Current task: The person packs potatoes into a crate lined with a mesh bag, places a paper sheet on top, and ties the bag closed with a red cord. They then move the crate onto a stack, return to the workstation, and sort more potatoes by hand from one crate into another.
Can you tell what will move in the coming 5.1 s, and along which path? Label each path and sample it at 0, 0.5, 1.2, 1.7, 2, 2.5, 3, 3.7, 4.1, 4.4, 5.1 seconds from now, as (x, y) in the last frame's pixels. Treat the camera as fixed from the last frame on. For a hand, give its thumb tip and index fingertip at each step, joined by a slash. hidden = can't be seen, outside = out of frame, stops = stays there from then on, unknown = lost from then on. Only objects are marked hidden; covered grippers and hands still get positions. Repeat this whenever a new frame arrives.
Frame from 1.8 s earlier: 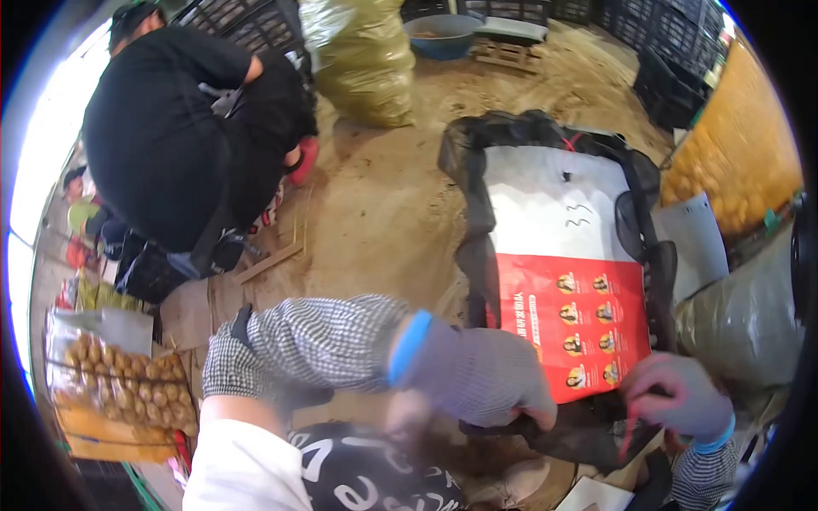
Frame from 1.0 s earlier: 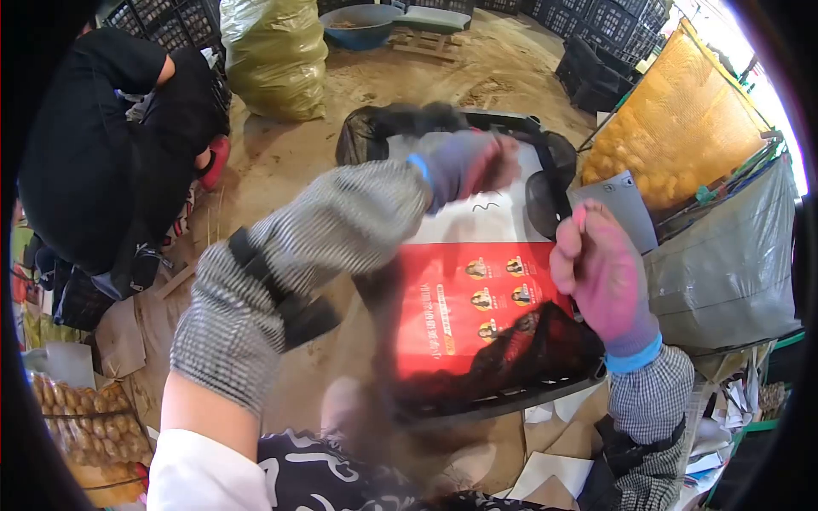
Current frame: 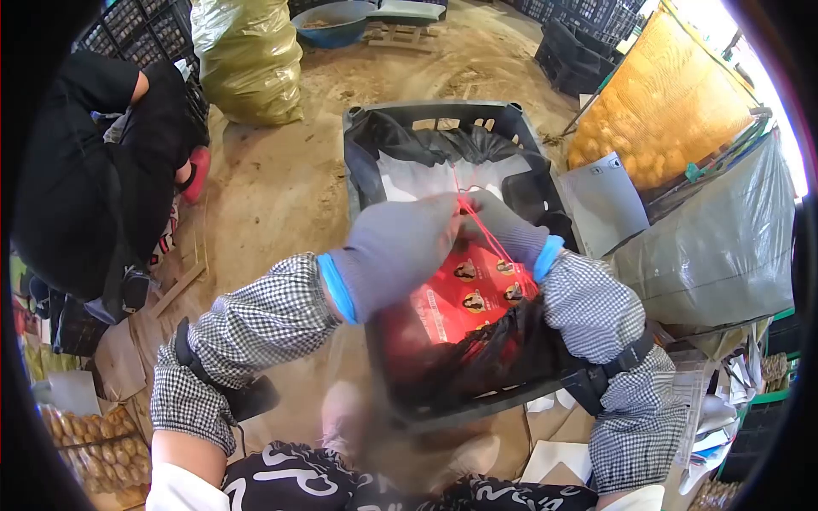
black mesh bag of potatoes: (463, 268) (484, 288) (471, 277) stops
red cord: (478, 225) (525, 177) (532, 251) (504, 235) (469, 218) (500, 199) (498, 211) (486, 243) (485, 249) (485, 240) (483, 213)
left hand: (450, 227)/(447, 216) (509, 124)/(515, 156) (450, 246)/(450, 213) (439, 237)/(440, 228) (420, 215)/(418, 209) (448, 199)/(473, 180) (475, 244)/(503, 196) (444, 221)/(443, 213) (479, 261)/(481, 244) (473, 244)/(470, 238) (416, 174)/(449, 181)
right hand: (448, 225)/(433, 199) (581, 142)/(575, 160) (654, 255)/(656, 260) (566, 224)/(563, 198) (527, 229)/(524, 228) (523, 194)/(526, 182) (488, 245)/(482, 245) (501, 258)/(493, 258) (493, 266)/(491, 261) (502, 254)/(504, 239) (546, 252)/(534, 240)

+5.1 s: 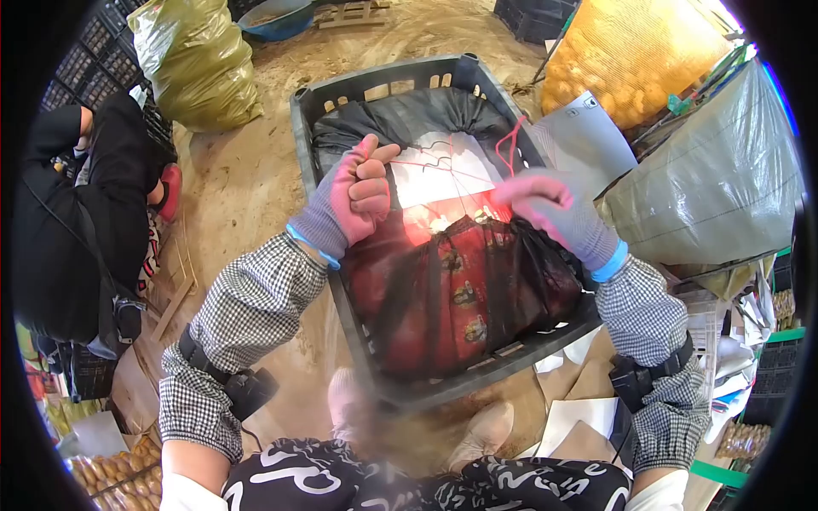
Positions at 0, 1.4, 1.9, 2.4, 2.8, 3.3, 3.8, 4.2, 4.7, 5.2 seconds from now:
black plastic crate with black liner: (442, 230) (442, 230) (440, 213) (467, 178) (457, 212) (432, 222) (576, 276) hidden hidden hidden
black mesh bag of potatoes: (445, 240) (444, 242) (441, 213) (473, 169) (472, 203) (447, 216) (700, 263) hidden hidden hidden
red cord: (450, 170) (441, 198) (485, 198) hidden hidden hidden hidden hidden hidden hidden
left hand: (362, 141)/(399, 141) (379, 192)/(378, 183) (492, 243)/(517, 194) (515, 237)/(536, 195) (416, 70)/(409, 57) (414, 86)/(407, 90) outside unknown
right hand: (518, 199)/(503, 187) (476, 221)/(484, 217) (572, 242)/(584, 202) (591, 239)/(597, 226) (500, 366)/(502, 377) (476, 369)/(494, 359) outside unknown

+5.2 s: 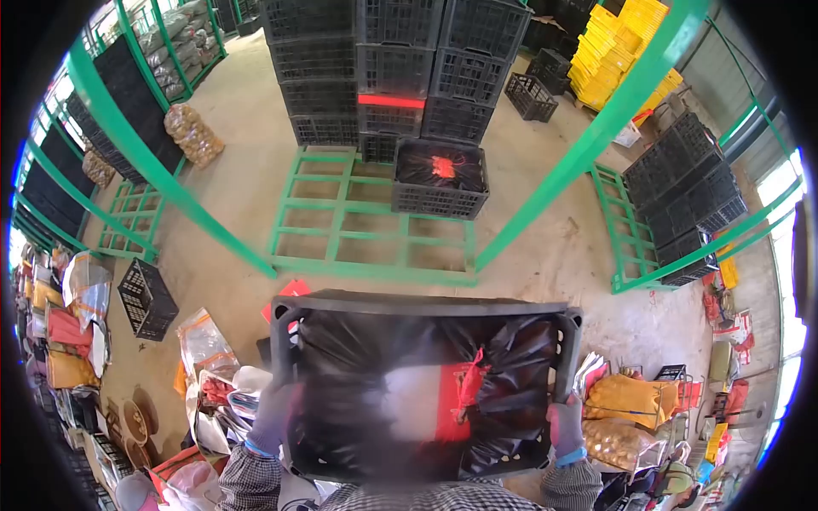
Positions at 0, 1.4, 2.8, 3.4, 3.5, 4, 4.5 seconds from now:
black plastic crate with black liner: (424, 390) (384, 143) (464, 122) (467, 127) (466, 126) (465, 120) (457, 121)
black mesh bag of potatoes: (427, 396) (384, 140) (459, 122) stops
left hand: (297, 387)/(298, 394) (308, 163)/(311, 165) (406, 112)/(404, 119) (411, 117)/(410, 123) (411, 116)/(410, 122) (413, 111)/(410, 117) (401, 118)/(399, 120)
right hand: (549, 406)/(549, 388) (438, 129)/(434, 130) (502, 127)/(502, 123) stops

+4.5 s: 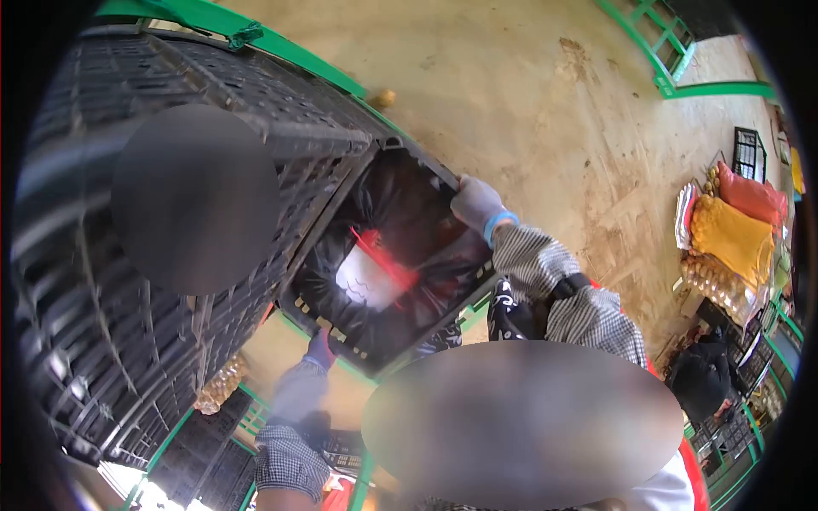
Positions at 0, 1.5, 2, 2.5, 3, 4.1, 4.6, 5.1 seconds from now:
low wooden stool with grey seat: hidden (622, 442) (622, 442) (622, 442) (622, 442) (622, 442) (622, 442) (600, 456)
left hand: (328, 327)/(330, 327) (548, 409)/(543, 412) (681, 409)/(677, 402) (656, 460)/(654, 456) (668, 447)/(667, 448) (667, 453)/(667, 455) (645, 473)/(644, 470) (624, 468)/(626, 467)
right hand: (459, 193)/(458, 176) (567, 485)/(568, 482) (541, 488)/(541, 486) (576, 487)/(575, 486) (604, 496)/(603, 495) (617, 502)/(616, 501) (593, 503)/(592, 502) (597, 457)/(597, 455)

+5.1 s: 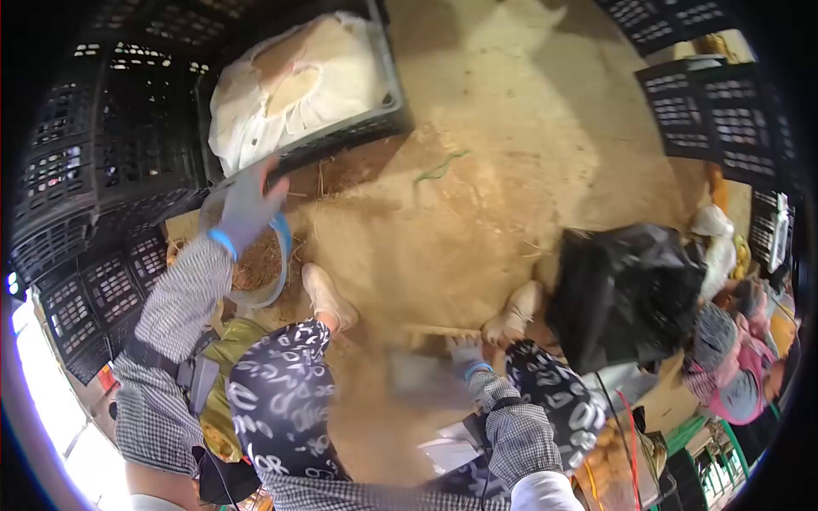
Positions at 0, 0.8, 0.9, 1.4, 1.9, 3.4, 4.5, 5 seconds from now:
low wooden stool with grey seat: (431, 367) (404, 355) stops
black plastic crate with white liner: (304, 96) (296, 98) (292, 97) (299, 96) (356, 186) (374, 226) stops
white mesh liner bag: (300, 89) (285, 91) (284, 90) (290, 89) (352, 185) (363, 249) (370, 207) (372, 183)
green string scrap: (438, 167) (438, 167) (449, 157) hidden hidden (500, 366) hidden hidden
left hand: (285, 187)/(276, 161) (324, 150)/(320, 142) (324, 153)/(320, 145) (321, 155)/(319, 149) (314, 279)/(318, 273) (337, 318)/(334, 292) (377, 291)/(368, 263) (257, 188)/(250, 173)
right hand: (445, 354)/(447, 333) (454, 164)/(450, 152) (446, 138)/(437, 126) (388, 63)/(390, 63) (397, 276)/(398, 275) (467, 381)/(462, 352) (446, 272)/(440, 256) (336, 122)/(348, 93)

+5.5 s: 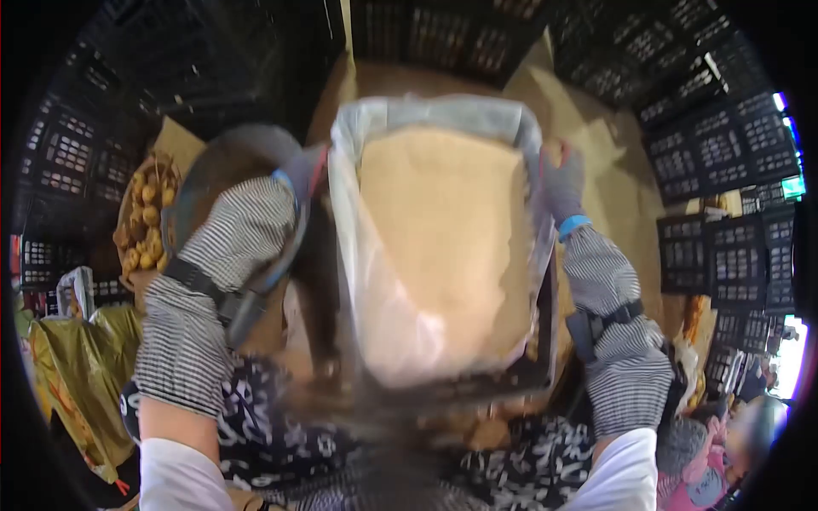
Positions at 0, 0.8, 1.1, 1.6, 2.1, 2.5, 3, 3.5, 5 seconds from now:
white mesh liner bag: (435, 240) (440, 260) (436, 259) (436, 265) (442, 276) stops
brown paper sheet: (441, 243) (443, 245) (637, 196) (631, 395) hidden hidden hidden hidden hidden
potato: hidden hidden (447, 311) (447, 311) (447, 311) (447, 311) (447, 311) (447, 311) (483, 384)
left hand: (335, 130)/(346, 132) (373, 451)/(370, 424) (371, 452)/(369, 417) (376, 458)/(368, 420) (385, 464)/(382, 424) (481, 436)/(498, 412) (465, 392)/(462, 380) (477, 452)/(473, 433) (515, 415)/(527, 416)
right hand: (532, 153)/(541, 144) (524, 267)/(536, 254) (726, 282)/(727, 258) (661, 466)/(668, 456) outside (539, 428)/(540, 420) (428, 385)/(431, 371) (612, 395)/(623, 391) (509, 436)/(532, 412)

